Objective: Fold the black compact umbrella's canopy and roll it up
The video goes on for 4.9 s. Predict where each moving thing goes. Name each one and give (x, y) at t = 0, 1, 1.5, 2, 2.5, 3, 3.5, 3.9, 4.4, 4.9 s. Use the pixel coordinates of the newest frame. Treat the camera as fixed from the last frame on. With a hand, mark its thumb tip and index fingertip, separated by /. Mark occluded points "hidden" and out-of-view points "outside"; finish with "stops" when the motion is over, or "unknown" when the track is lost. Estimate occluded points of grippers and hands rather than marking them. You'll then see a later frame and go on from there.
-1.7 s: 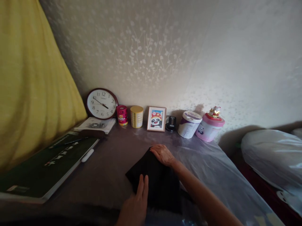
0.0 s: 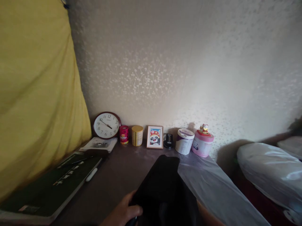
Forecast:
black compact umbrella: (161, 187) (163, 197) (161, 194) (164, 197) (160, 200) (157, 202) (159, 200) (159, 200) (160, 205) (160, 198)
left hand: (142, 210)/(148, 196) (147, 223)/(149, 194) (149, 219)/(147, 190) (147, 221)/(148, 190) outside/(148, 194) (144, 219)/(144, 200) outside/(154, 199) outside/(155, 200) outside/(154, 201) outside/(152, 198)

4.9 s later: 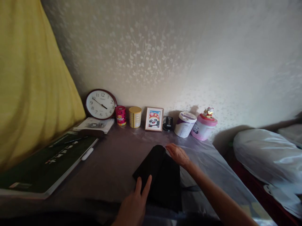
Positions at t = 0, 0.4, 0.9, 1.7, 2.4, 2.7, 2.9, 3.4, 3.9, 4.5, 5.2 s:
black compact umbrella: (158, 178) (157, 172) (157, 172) (157, 173) (153, 177) (155, 178) (156, 179) (156, 179) (156, 173) (157, 171) (166, 177)
left hand: (134, 204)/(150, 178) (136, 197)/(148, 172) (137, 196)/(147, 171) (137, 198)/(145, 171) (136, 200)/(143, 177) (141, 198)/(147, 176) (138, 200)/(151, 176) (135, 198)/(147, 175) (135, 199)/(145, 174) (140, 196)/(145, 173) (152, 206)/(157, 182)
right hand: (167, 149)/(165, 149) (183, 178)/(174, 174) (182, 178)/(174, 174) (175, 166)/(169, 165) (143, 156)/(141, 156) (144, 158)/(142, 158) (143, 157)/(141, 157) (149, 158)/(146, 158) (171, 151)/(169, 152) (171, 159)/(171, 162) (170, 153)/(171, 157)

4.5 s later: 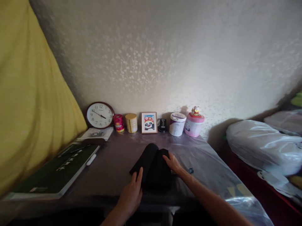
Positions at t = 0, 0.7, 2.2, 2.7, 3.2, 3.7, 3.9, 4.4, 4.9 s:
black compact umbrella: (152, 166) (159, 170) (153, 167) (158, 169) (159, 169) (160, 169) (159, 168) stops
left hand: (137, 188)/(141, 168) (148, 195)/(152, 175) unknown
right hand: (164, 155)/(165, 157) (162, 149)/(163, 152) (150, 163)/(147, 165) (160, 146)/(157, 147) (174, 155)/(174, 160) (172, 154)/(173, 155) (168, 158)/(169, 161) (172, 153)/(171, 160) (171, 152)/(172, 159)

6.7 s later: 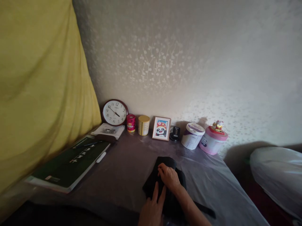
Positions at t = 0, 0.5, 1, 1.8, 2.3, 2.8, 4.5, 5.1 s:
black compact umbrella: (159, 183) (160, 181) (164, 182) (164, 183) (166, 184) (168, 187) (162, 186) (158, 184)
left hand: (156, 219)/(165, 187) (154, 214)/(160, 186) (156, 214)/(160, 186) (157, 211)/(159, 185) (157, 205)/(156, 183) (159, 203)/(154, 181) (157, 212)/(157, 189) (156, 215)/(158, 187)
right hand: (160, 168)/(158, 168) (164, 176)/(158, 174) (169, 158)/(164, 158) (185, 168)/(182, 169) (183, 172)/(181, 174) unknown

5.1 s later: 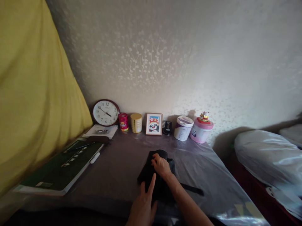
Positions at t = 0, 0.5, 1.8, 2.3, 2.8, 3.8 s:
left hand: (152, 201)/(152, 177) (151, 199)/(151, 176) (152, 189)/(147, 176) (150, 186)/(146, 178) (149, 187)/(146, 179) (151, 192)/(146, 179)
right hand: (154, 160)/(153, 157) (155, 169)/(151, 167) (170, 171)/(168, 171) (176, 164)/(174, 165) (172, 159)/(171, 159) (175, 161)/(174, 160)

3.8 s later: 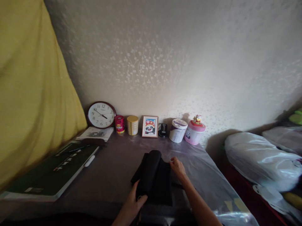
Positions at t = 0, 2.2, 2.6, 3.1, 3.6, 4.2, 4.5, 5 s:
black compact umbrella: (152, 176) (152, 178) (153, 178) (151, 181) (148, 183) (145, 183) (148, 184) (147, 180)
left hand: (147, 192)/(141, 180) (142, 198)/(139, 188) (142, 199)/(139, 186) (142, 199)/(139, 187) (143, 201)/(139, 188) (138, 206)/(135, 191) (142, 205)/(146, 181) (141, 206)/(142, 182)

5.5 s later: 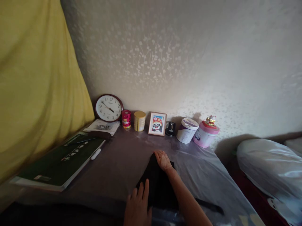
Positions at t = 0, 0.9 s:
right hand: (156, 153)/(152, 152) (164, 165)/(164, 168)

